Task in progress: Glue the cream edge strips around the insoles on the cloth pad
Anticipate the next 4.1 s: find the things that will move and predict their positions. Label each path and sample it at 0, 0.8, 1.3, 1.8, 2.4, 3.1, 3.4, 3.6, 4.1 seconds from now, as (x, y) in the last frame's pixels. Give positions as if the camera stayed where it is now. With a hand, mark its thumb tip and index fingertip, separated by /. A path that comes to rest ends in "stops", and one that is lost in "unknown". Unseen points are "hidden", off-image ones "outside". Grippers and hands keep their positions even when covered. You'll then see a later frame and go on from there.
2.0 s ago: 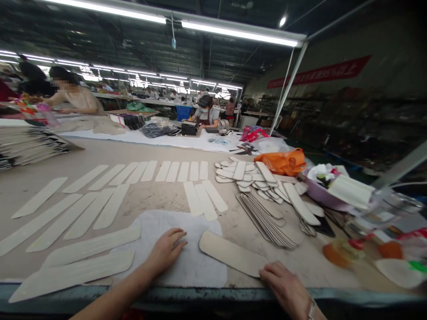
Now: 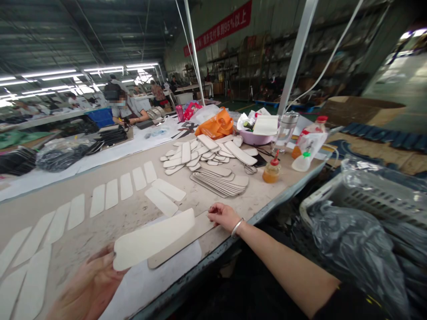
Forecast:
cream strip: (155, 238) (165, 238) (181, 238) (184, 235) (183, 236) (180, 237) stops
right hand: (206, 216)/(210, 213) (206, 216)/(212, 212) (214, 220)/(216, 217) (212, 220)/(216, 219) (212, 220)/(216, 219) (211, 220)/(216, 218) (212, 220)/(215, 218) (214, 218)/(216, 218) (172, 281)/(165, 246)

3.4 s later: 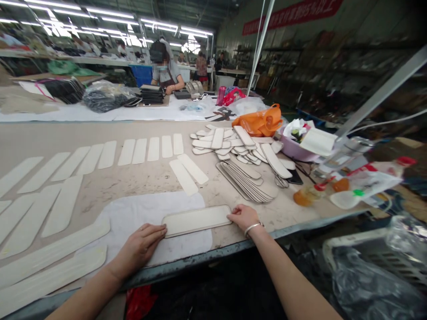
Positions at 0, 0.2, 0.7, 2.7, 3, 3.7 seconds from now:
grey-beige insole board: (197, 222) (197, 222) (197, 222) (197, 222) (197, 222) (209, 222)
cream strip: (197, 220) (196, 219) (197, 220) hidden (195, 222) (210, 221)
right hand: (229, 216)/(233, 215) (233, 215)/(234, 215) (183, 257)/(184, 222) unknown

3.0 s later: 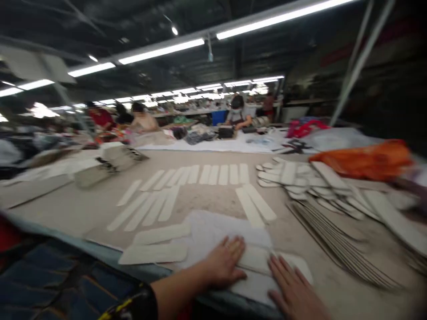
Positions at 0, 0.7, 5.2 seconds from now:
grey-beige insole board: (267, 264) (283, 270) hidden
cream strip: (267, 261) (287, 269) hidden
cream strip: (168, 204) (168, 204) (253, 257)
left hand: (248, 280)/(249, 248) (267, 262)/(263, 238) unknown

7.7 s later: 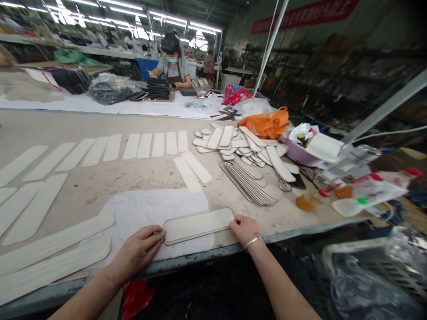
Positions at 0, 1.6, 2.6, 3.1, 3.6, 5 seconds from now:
grey-beige insole board: (199, 228) (199, 228) hidden hidden (219, 220) hidden
right hand: (233, 222)/(234, 228) (219, 228)/(223, 208) unknown

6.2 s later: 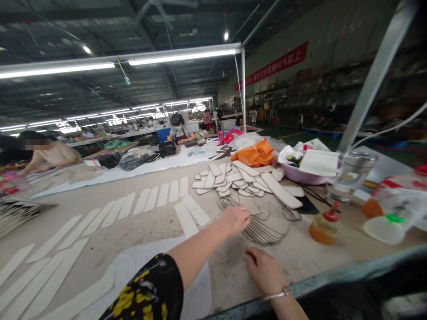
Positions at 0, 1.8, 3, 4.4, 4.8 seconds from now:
grey-beige insole board: (250, 213) (198, 276) stops
cream strip: (186, 220) (186, 239) (192, 259) (201, 271) (200, 271)
left hand: (248, 219)/(248, 221) (150, 246)/(150, 238) (153, 263)/(152, 262) (157, 291)/(164, 281) (158, 297)/(168, 287)
right hand: (249, 256)/(244, 257) (230, 248)/(227, 244) (233, 256)/(235, 253) (234, 261)/(237, 262) (233, 261)/(237, 261)

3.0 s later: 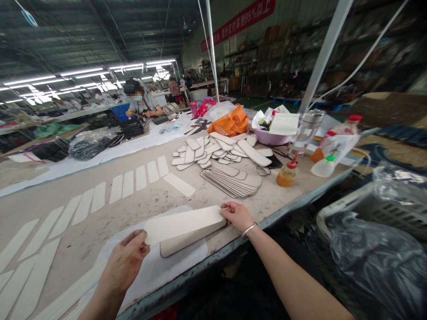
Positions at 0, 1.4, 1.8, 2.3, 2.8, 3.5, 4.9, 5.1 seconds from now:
cream strip: (185, 223) (197, 230) (197, 231) (195, 232) stops
left hand: (147, 235)/(145, 234) (158, 256)/(162, 247) (160, 260)/(167, 250) (160, 259)/(166, 251) (160, 259)/(166, 251) (161, 260)/(166, 251) (160, 259)/(166, 254) (154, 257)/(160, 253)
right hand: (221, 212)/(222, 209) (222, 216)/(225, 216) (221, 216)/(224, 215) (222, 216)/(223, 216) (223, 216)/(222, 217) (223, 217)/(222, 216) (198, 249)/(200, 223) (209, 237)/(212, 215)

